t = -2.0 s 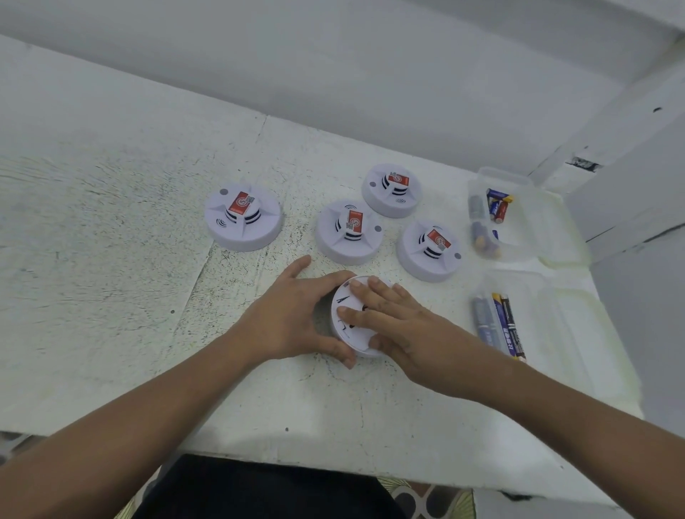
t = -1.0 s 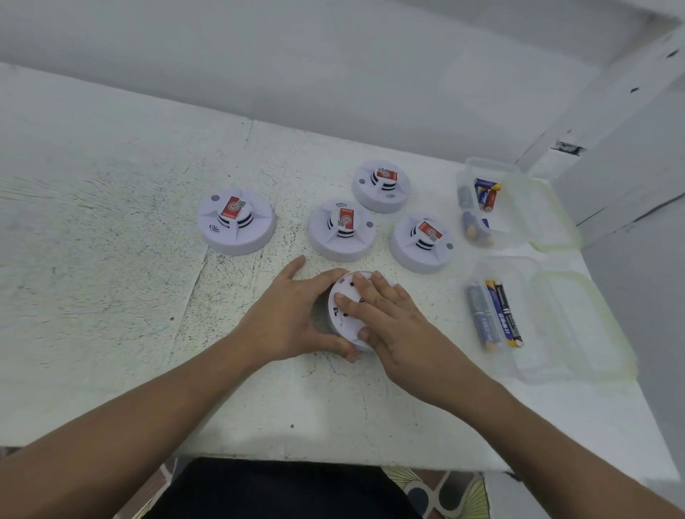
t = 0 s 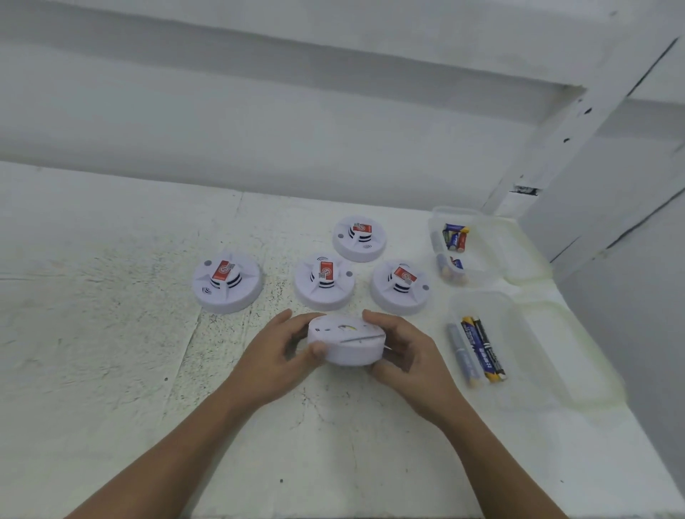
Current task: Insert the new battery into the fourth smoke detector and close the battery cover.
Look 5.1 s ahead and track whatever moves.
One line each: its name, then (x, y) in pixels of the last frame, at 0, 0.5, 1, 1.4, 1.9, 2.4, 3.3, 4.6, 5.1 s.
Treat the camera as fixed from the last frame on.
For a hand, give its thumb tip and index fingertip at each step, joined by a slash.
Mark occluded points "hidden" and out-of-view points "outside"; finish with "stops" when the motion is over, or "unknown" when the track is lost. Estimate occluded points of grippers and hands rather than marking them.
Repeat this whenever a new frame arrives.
white round smoke detector: (347, 340) (339, 317) (339, 319) (338, 323) stops
left hand: (332, 337)/(343, 318) (313, 329)/(320, 323) (312, 334)/(313, 335) (313, 337)/(313, 342) (312, 338)/(313, 343) (314, 340)/(319, 333) stops
right hand: (368, 364)/(365, 318) (362, 314)/(348, 317) (363, 317)/(346, 323) (364, 320)/(347, 327) (364, 321)/(348, 327) (367, 318)/(348, 332) (365, 322)/(349, 332) (363, 322)/(348, 327) (364, 322)/(348, 326)

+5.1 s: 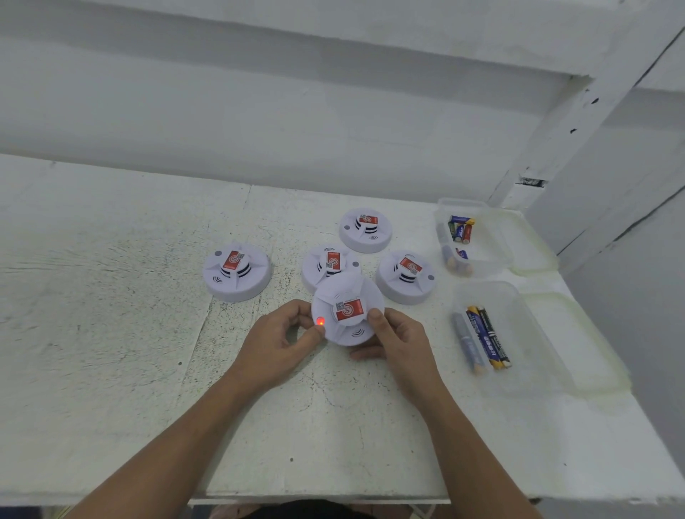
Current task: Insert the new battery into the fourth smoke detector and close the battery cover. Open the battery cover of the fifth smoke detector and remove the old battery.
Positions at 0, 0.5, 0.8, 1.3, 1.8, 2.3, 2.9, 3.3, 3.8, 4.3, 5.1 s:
white round smoke detector: (348, 308) (342, 309) (317, 244) (281, 213) (280, 215) (285, 222) stops
white round smoke detector: (365, 230) (365, 230) (365, 230) (365, 230) (365, 230) (365, 230) (368, 227) (375, 209) (363, 300) (353, 342) (367, 356)
white plastic cover plate: hidden hidden hidden hidden hidden hidden hidden hidden (365, 291) (354, 338) (370, 354)
left hand: (326, 323)/(326, 317) (324, 315)/(322, 311) (296, 242)/(296, 240) (270, 215)/(264, 216) (268, 215)/(261, 220) (307, 194)/(299, 189) (351, 216)/(352, 219) (359, 177)/(349, 192) (350, 311)/(345, 288) (343, 380)/(334, 316) (375, 412)/(373, 317)
right hand: (371, 308)/(355, 313) (362, 311)/(365, 295) (342, 243)/(339, 244) (301, 219)/(306, 221) (306, 219)/(311, 216) (348, 191)/(347, 196) (391, 220)/(399, 222) (402, 193)/(402, 206) (389, 294)/(391, 290) (378, 345)/(369, 326) (383, 375)/(368, 331)

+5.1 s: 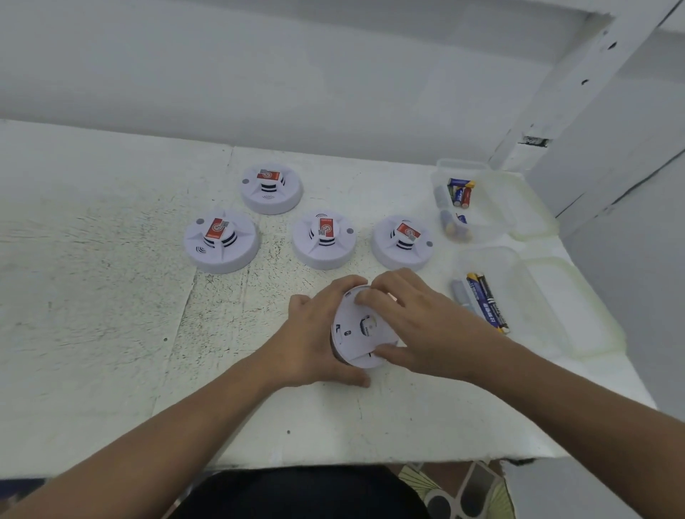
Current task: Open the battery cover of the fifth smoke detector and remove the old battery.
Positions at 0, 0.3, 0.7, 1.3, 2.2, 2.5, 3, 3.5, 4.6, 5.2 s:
white round smoke detector: (364, 327) (365, 326) (361, 317) (359, 316) (368, 314) (370, 317) (368, 323) (353, 315) (337, 312) (340, 313)
white plastic cover plate: (367, 325) (369, 323) (364, 311) (361, 310) (373, 303) (377, 312) (408, 293) (403, 304) (419, 304) (419, 304)
black battery with white lettering: hidden hidden hidden hidden hidden hidden (354, 320) (354, 320) (337, 312) (341, 298)
left hand: (374, 383)/(370, 287) (376, 369)/(374, 285) (373, 363)/(370, 306) (371, 365)/(373, 298) (377, 364)/(369, 301) (376, 368)/(373, 297) (377, 374)/(368, 285) (370, 370)/(346, 285) (370, 361)/(343, 299) (367, 362)/(348, 292)
right hand: (381, 346)/(365, 301) (405, 347)/(374, 303) (416, 367)/(355, 308) (413, 363)/(350, 307) (373, 337)/(364, 297) (375, 341)/(369, 299) (384, 301)/(408, 272) (405, 314)/(404, 287) (329, 285)/(325, 292) (334, 308)/(343, 294)

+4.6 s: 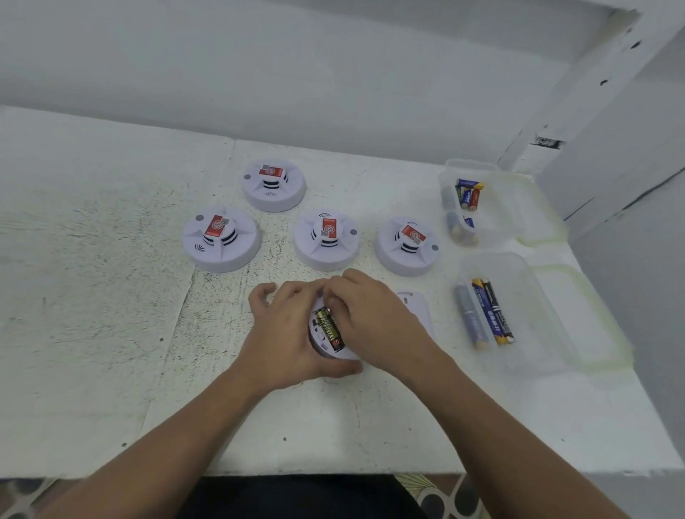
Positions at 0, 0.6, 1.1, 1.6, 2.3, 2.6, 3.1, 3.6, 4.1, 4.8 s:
black battery with white lettering: (337, 323) (341, 308) (507, 266) (493, 285) (492, 287) (498, 295) stops
left hand: (370, 371)/(345, 305) (367, 371)/(350, 297) (365, 377)/(343, 286) (367, 378)/(345, 287) (369, 376)/(347, 286) (368, 376)/(347, 285) (371, 386)/(350, 284) (358, 377)/(347, 283) (358, 373)/(347, 289) (357, 372)/(344, 292)
right hand: (331, 289)/(326, 296) (335, 314)/(344, 300) (502, 259)/(506, 247) (514, 287)/(499, 286) (517, 291)/(504, 298) (528, 270)/(506, 260) (401, 276)/(388, 272) (343, 330)/(347, 342) (352, 342)/(351, 340) (346, 348)/(347, 340)

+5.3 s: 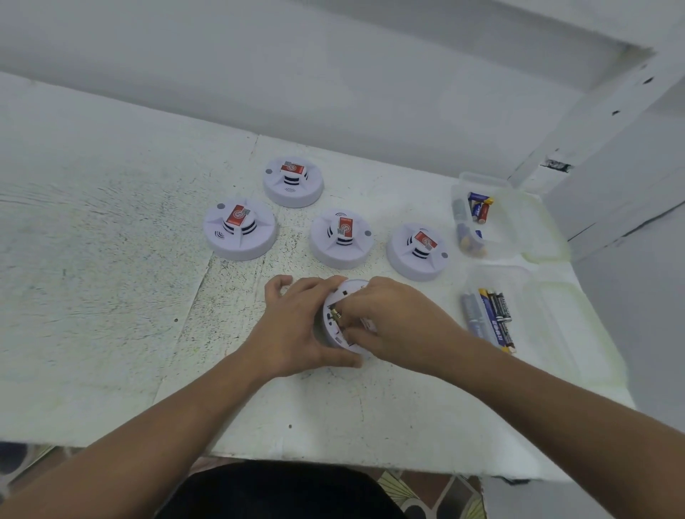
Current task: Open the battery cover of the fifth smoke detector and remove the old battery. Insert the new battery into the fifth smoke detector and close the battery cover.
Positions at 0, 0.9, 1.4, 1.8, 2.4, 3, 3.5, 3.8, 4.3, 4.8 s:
white round smoke detector: (349, 317) (364, 315) (364, 315) (364, 315) (371, 308) (379, 301) (379, 300) (378, 300) (375, 299) (370, 298)
black battery with yellow lettering: (337, 317) (533, 307) (527, 317) (522, 324) (515, 334) stops
blue and yellow battery: (478, 233) (478, 233) (478, 233) (478, 233) (478, 233) (478, 233) (481, 232) (504, 191) (383, 277) (357, 308)
left hand: (368, 365)/(353, 278) (372, 365)/(358, 279) (371, 366)/(357, 280) (372, 364)/(356, 281) (384, 354)/(359, 272) (394, 348)/(372, 272) (393, 344)/(374, 272) (393, 345)/(372, 268) (397, 348)/(378, 267) (384, 350)/(368, 267)
right hand: (350, 324)/(350, 331) (538, 315)/(524, 301) (528, 334)/(518, 328) (529, 330)/(519, 326) (538, 267)/(530, 265) (504, 226)/(495, 222) (482, 226)/(491, 223) (503, 190)/(509, 180) (392, 295)/(384, 264) (366, 312)/(351, 304)

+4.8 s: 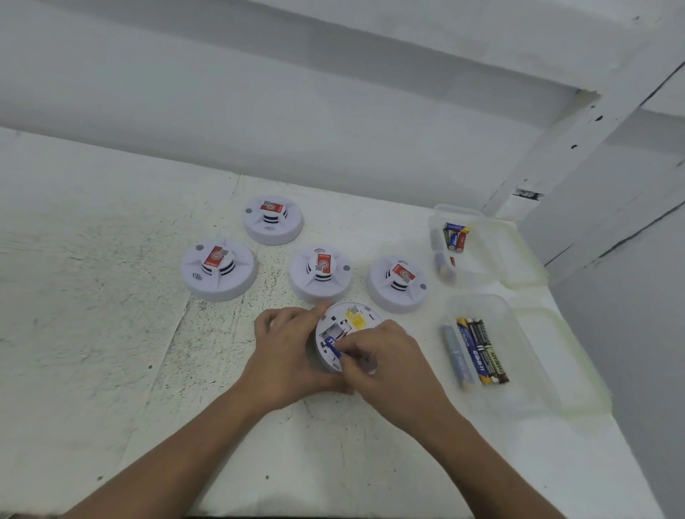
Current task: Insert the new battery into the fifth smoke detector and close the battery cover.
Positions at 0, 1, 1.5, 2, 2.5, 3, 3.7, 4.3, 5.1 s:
blue and yellow battery: hidden hidden hidden hidden (451, 228) (465, 205) (354, 314) (349, 337) (346, 343)
left hand: (361, 390)/(345, 303) (359, 377)/(339, 302) (362, 377)/(341, 304) (366, 379)/(347, 299) (367, 377)/(352, 294) (365, 378)/(348, 295) (364, 379)/(346, 297) (369, 382)/(344, 304) (368, 369)/(335, 310)
right hand: (342, 351)/(328, 343) (350, 358)/(341, 347) (345, 360)/(338, 349) (448, 221)/(439, 225) (463, 234)/(453, 231) (462, 202)/(463, 198) (346, 317)/(349, 298) (339, 334)/(337, 315) (342, 331)/(336, 326)

